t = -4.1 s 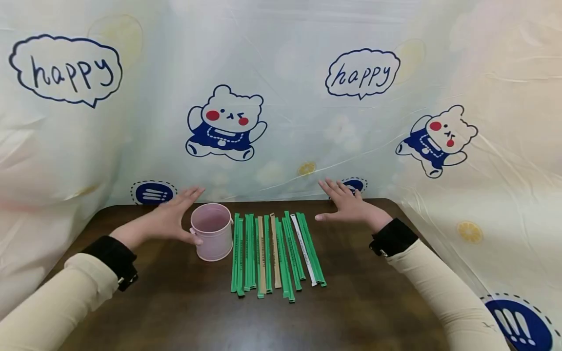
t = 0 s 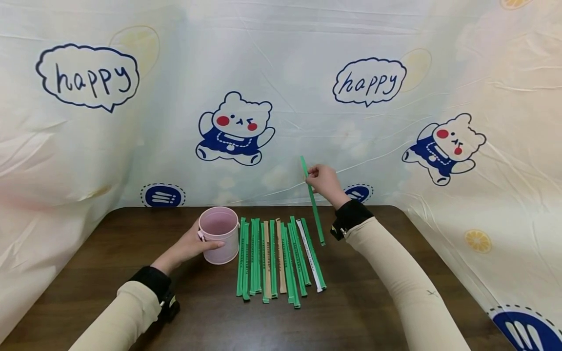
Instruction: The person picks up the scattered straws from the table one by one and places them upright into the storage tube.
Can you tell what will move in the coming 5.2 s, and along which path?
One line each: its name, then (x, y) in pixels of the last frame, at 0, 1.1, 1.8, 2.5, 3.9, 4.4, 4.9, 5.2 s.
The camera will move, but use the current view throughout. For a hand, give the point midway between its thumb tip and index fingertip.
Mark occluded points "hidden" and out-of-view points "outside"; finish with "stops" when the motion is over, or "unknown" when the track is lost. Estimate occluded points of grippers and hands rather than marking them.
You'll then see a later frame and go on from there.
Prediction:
green paper-wrapped straw: (313, 200) (265, 169) (219, 176) (203, 207) (200, 205) stops
right hand: (299, 177) (255, 145) (209, 155) (190, 190) (186, 193) stops

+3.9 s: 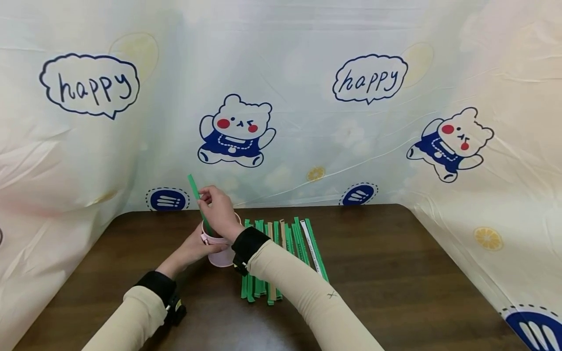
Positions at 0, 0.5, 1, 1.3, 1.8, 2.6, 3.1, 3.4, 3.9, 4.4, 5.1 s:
right hand: (189, 197) (188, 198) (187, 198) (187, 198) (186, 199) (186, 199) (186, 199) (186, 199) (187, 199) (198, 195) (248, 185)

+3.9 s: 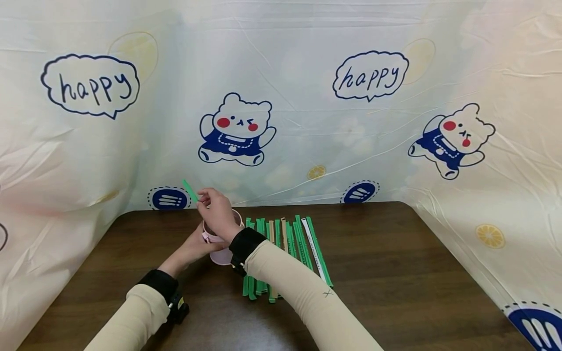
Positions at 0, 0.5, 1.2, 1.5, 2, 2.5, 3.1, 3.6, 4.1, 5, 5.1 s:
green paper-wrapped straw: (321, 252) (321, 252) (321, 252) (321, 252) (321, 252) (323, 252) (326, 248) (322, 235) (309, 212) (258, 166) (246, 169)
right hand: (188, 198) (199, 194) (249, 183) (274, 191) (306, 226) (308, 229) (310, 226) (307, 213) (293, 184) (254, 141) (243, 143)

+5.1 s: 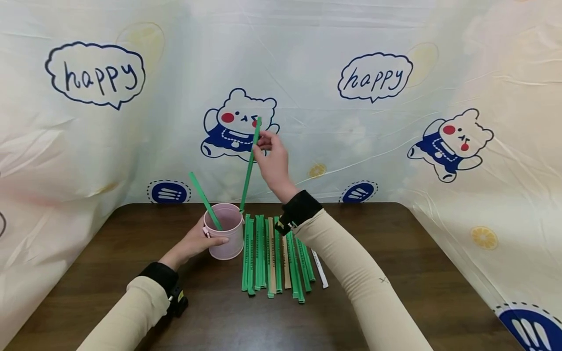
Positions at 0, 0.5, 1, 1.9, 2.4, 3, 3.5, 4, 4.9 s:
green paper-wrapped straw: (250, 165) (226, 191) (218, 199) stops
right hand: (247, 139) (216, 167) (207, 181) (209, 185) (211, 187) (215, 185) (250, 186) (292, 210) (300, 231)

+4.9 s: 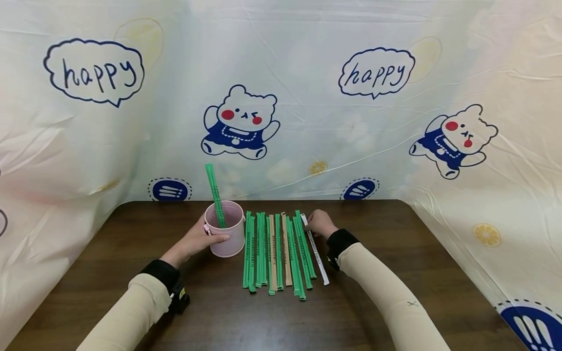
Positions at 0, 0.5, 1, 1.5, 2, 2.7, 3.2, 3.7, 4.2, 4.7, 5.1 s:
white paper-wrapped straw: (315, 249) (320, 249) (319, 248) (321, 245) (321, 236) (313, 206) (287, 174) (252, 162) (230, 184) (227, 196) (223, 198)
right hand: (301, 229) (302, 229) (302, 229) (304, 223) (306, 213) (298, 183) (277, 150) (245, 136) (222, 161) (217, 178) (212, 181)

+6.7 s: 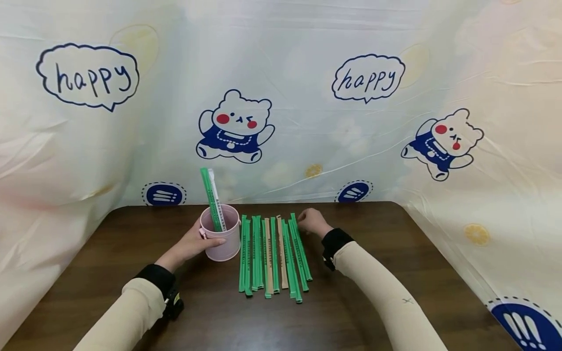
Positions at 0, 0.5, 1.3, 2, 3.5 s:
green paper-wrapped straw: (302, 247) (304, 246) (313, 244) (285, 184) (224, 201)
right hand: (289, 220) (292, 226) (295, 226) (277, 160) (213, 186)

